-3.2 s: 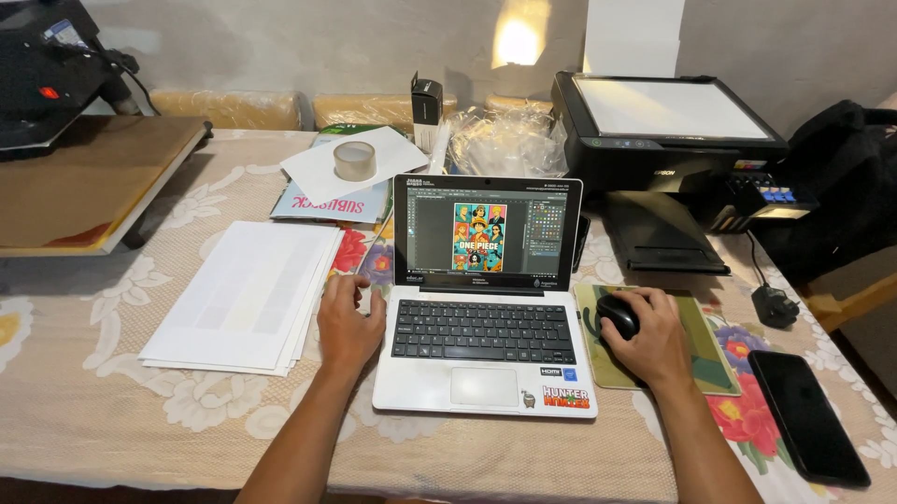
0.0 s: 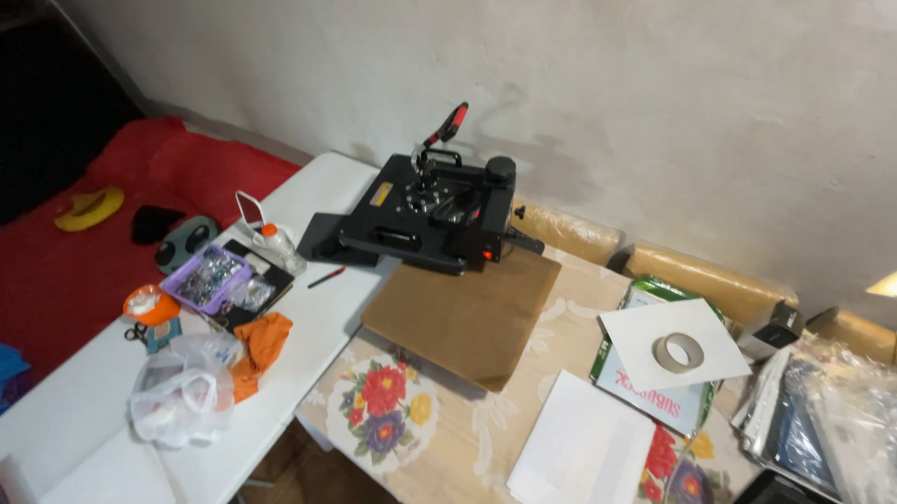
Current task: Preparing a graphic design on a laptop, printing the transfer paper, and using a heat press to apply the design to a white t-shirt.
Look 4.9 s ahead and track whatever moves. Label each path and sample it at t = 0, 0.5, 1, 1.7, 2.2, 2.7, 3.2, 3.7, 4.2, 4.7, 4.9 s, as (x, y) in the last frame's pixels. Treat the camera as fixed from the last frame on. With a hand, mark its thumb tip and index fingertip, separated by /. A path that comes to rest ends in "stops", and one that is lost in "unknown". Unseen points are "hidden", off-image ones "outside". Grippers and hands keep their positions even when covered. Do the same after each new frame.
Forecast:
brown teflon sheet: (462, 314) (462, 314) (457, 300) (454, 292) (474, 261) (474, 257) (474, 255) (474, 251) (472, 251) (470, 255) (469, 260)

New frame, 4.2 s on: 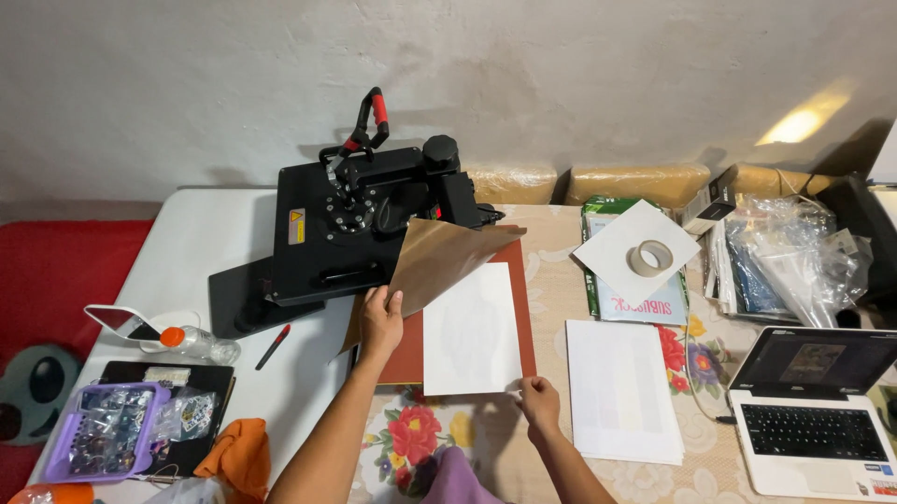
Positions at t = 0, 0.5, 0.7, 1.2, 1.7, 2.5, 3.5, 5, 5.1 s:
brown teflon sheet: (439, 260) (440, 267) (440, 272) (470, 308) (452, 316) (452, 321) (524, 285) stops
white transfer paper sheet: (471, 333) (462, 333) (456, 333) (410, 364) hidden hidden hidden hidden hidden
black heat press swing head: (355, 225) (355, 225) (355, 225) (355, 225) (355, 225) (355, 225) (357, 226) (432, 292) (435, 290)
left hand: (398, 293)/(393, 289) (403, 295)/(399, 296) (412, 301)/(407, 298) (461, 366)/(470, 355) (466, 387)/(458, 364) (416, 383)/(398, 361) (365, 292)/(353, 267) (376, 303)/(339, 283) (378, 307)/(343, 287)
right hand: (524, 384)/(522, 389) (504, 369)/(509, 363) (492, 360)/(495, 354) (498, 373)/(496, 372) (502, 380)/(506, 368) (519, 381)/(518, 386) (534, 403)/(538, 403) (495, 315)/(520, 291) (500, 312)/(524, 290)

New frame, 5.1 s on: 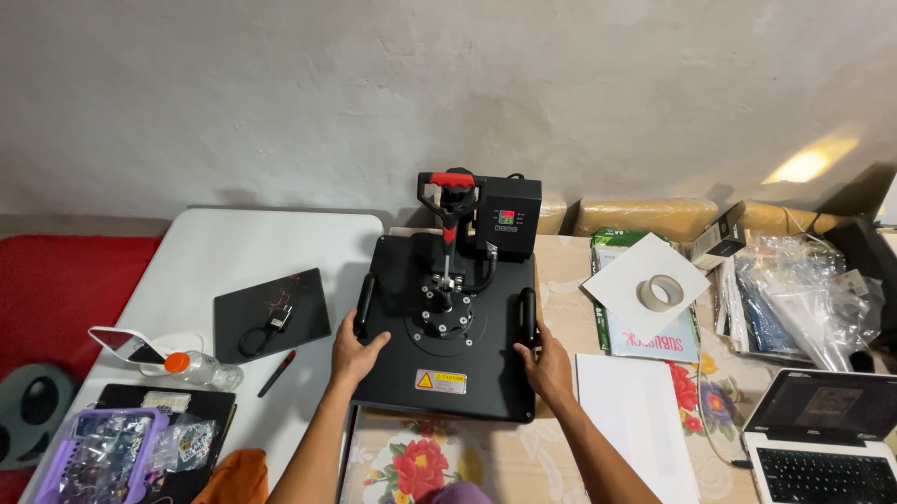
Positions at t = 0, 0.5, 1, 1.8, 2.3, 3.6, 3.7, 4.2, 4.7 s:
left hand: (390, 334)/(354, 312) (398, 331)/(364, 308) (489, 192)/(472, 168) (508, 185)/(474, 191) (509, 183)/(476, 189) (510, 214)/(482, 208) (513, 219)/(481, 208) (514, 225)/(483, 214) (507, 219)/(482, 225)
right hand: (514, 343)/(538, 320) (529, 342)/(549, 322) (524, 291)/(542, 264) (499, 263)/(519, 233) (530, 311)/(551, 291) stops

